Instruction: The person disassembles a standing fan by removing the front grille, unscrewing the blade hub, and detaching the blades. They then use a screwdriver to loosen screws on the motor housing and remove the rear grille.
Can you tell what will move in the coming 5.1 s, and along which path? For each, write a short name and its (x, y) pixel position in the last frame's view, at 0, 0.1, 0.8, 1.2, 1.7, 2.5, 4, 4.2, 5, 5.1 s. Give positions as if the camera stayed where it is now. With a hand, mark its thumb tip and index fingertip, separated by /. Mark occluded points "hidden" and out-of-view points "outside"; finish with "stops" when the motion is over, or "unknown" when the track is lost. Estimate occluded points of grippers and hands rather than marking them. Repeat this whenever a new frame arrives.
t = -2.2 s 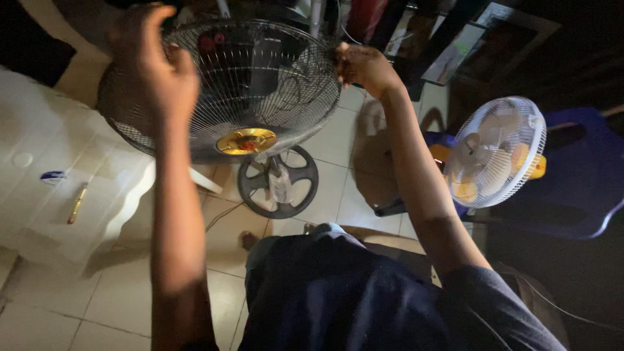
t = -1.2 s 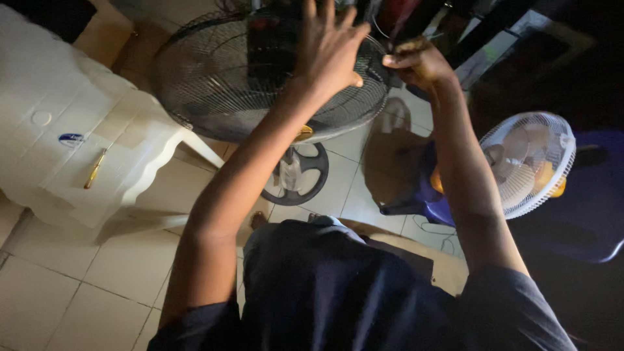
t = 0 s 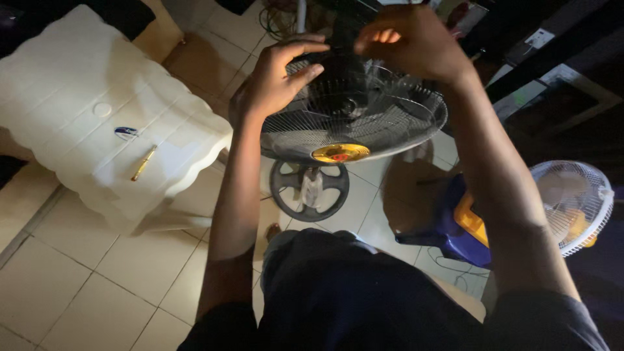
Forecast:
black wire front grille with gold badge: (341, 127) (334, 125) (331, 123) (340, 113) (333, 114) (338, 121) (298, 123) (320, 139) (291, 146) (285, 144)
black standing fan: (339, 78) (331, 79) (315, 75) (322, 73) (323, 72) (339, 72) (317, 88) (341, 102) (314, 101) (312, 100)
left hand: (322, 68)/(323, 48) (294, 65)/(295, 50) (246, 97)/(246, 97) (241, 98)/(242, 95) (235, 100)/(241, 90) (235, 93)/(243, 95) unknown
right hand: (357, 50)/(357, 37) (335, 66)/(340, 40) (330, 104)/(327, 41) (270, 130)/(238, 81) (273, 124)/(243, 83) (275, 117)/(248, 79) (426, 155)/(416, 150) (405, 163)/(401, 156) (389, 170)/(384, 177) (396, 170)/(388, 170)

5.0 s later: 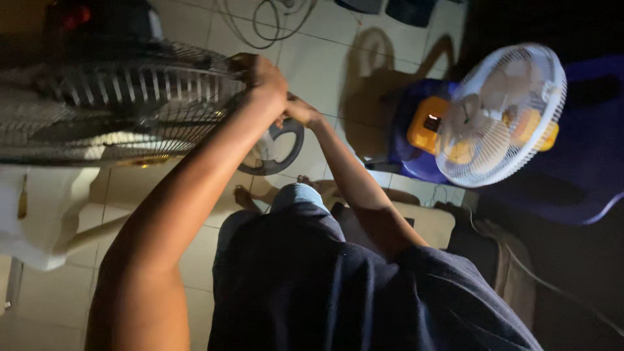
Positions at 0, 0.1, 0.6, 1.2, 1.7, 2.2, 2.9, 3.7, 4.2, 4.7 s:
black wire front grille with gold badge: (117, 127) (108, 127) (118, 124) (121, 124) (112, 126) (114, 104) (156, 108) (217, 80) (260, 71) (284, 97)
black standing fan: (112, 59) (108, 59) (105, 65) (128, 55) (123, 52) (128, 36) (159, 73) (210, 29) (251, 17) (266, 37)
left hand: (270, 114)/(262, 78) (270, 111)/(264, 79) (274, 109)/(272, 79) (290, 118)/(287, 90) (314, 125)/(290, 92) (297, 117)/(293, 96) (285, 104)/(294, 84) (215, 153)/(208, 153) (174, 101)/(183, 91) (180, 125)/(199, 102)
right hand: (270, 105)/(273, 112) (276, 102)/(272, 104) (277, 103)/(275, 99) (269, 102)/(267, 89) (289, 109)/(282, 100) (277, 114)/(272, 103) (291, 102)/(283, 96) (311, 94)/(297, 95) (304, 106)/(292, 96) (262, 102)/(250, 100)

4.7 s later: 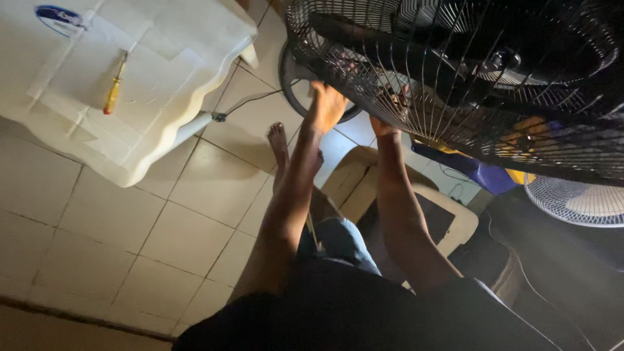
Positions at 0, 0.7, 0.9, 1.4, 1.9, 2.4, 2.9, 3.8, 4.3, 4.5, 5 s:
black wire front grille with gold badge: (458, 102) (446, 104) (440, 116) (429, 117) (419, 119) (450, 125) (471, 116) outside outside outside outside
black standing fan: (517, 29) hidden hidden hidden hidden (481, 48) (518, 7) (508, 62) stops
left hand: (313, 79)/(344, 56) (367, 93)/(370, 98) (364, 96)/(367, 96) (319, 92)/(325, 72) (315, 100)/(310, 79) (286, 53)/(299, 44) (266, 11)/outside (123, 197)/(139, 167) (34, 317)/(17, 280) (25, 211)/outside outside
right hand: (409, 87)/(397, 78) (396, 89)/(376, 85) (399, 88)/(379, 86) (410, 115)/(384, 104) (408, 111)/(388, 111) (474, 180)/(463, 163) (511, 194)/(512, 171) (446, 204)/(410, 171) (194, 102)/(158, 92) (184, 139)/(167, 142) (309, 172)/(299, 167)

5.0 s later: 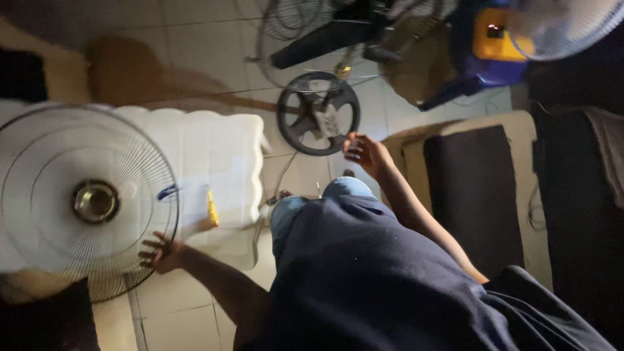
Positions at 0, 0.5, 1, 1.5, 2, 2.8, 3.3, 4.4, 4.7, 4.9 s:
black wire front grille with gold badge: (96, 202) (126, 122) stops
yellow screwdriver: (212, 208) (212, 208) (198, 146) (377, 88) (393, 82) (383, 43) (380, 43) stops
black fan blades: (366, 24) (366, 24) outside (370, 24) (346, 43) (354, 47) stops
left hand: (138, 260)/(126, 263) (178, 172)/(165, 175) (214, 137)/(211, 137) (376, 90)/(374, 81) (353, 56)/(338, 52) (358, 60)/(335, 40) (360, 62)/(339, 41) (360, 63)/(345, 46) stops
right hand: (360, 133)/(352, 136) (385, 49)/(406, 34) (345, 25)/outside (385, 84)/(382, 74) (406, 77)/(411, 70) (418, 33)/(413, 28) (412, 38)/(408, 29) (404, 40)/(399, 35) (405, 37)/(402, 30) (407, 38)/(403, 31)

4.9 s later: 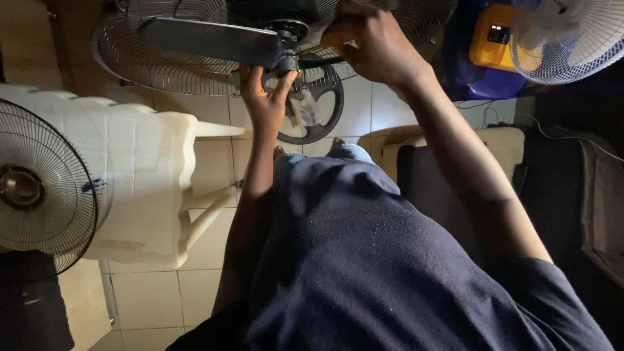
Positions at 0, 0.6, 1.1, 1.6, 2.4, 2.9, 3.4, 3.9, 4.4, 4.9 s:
yellow screwdriver: (314, 49) (323, 46) (322, 47) (327, 45) (332, 45) (332, 47) (332, 50) (329, 52) (335, 50) (384, 35)
left hand: (294, 71)/(275, 56) (295, 71)/(273, 52) (298, 72)/(275, 52) (298, 71)/(279, 56) (300, 69)/(276, 48) (298, 68)/(277, 48) (299, 69)/(278, 48) (297, 68)/(276, 46) (297, 54)/(281, 50) (297, 55)/(282, 50)
right hand: (335, 46)/(328, 40) (340, 43)/(340, 32) (339, 44)/(340, 33) (347, 39)/(345, 19) (347, 32)/(348, 20) (350, 30)/(348, 13) (345, 39)/(345, 23) (341, 46)/(339, 28) (339, 52)/(335, 35) (372, 35)/(373, 21)

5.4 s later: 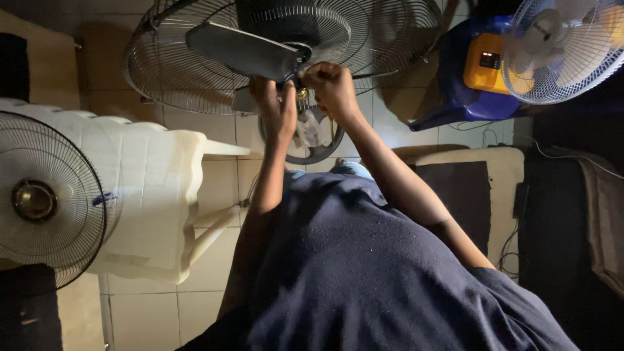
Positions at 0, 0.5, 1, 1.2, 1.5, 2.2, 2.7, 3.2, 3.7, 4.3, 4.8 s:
yellow screwdriver: (330, 110) (335, 124) (339, 129) (337, 128) (339, 128) (339, 129) (339, 131) (340, 130) stops

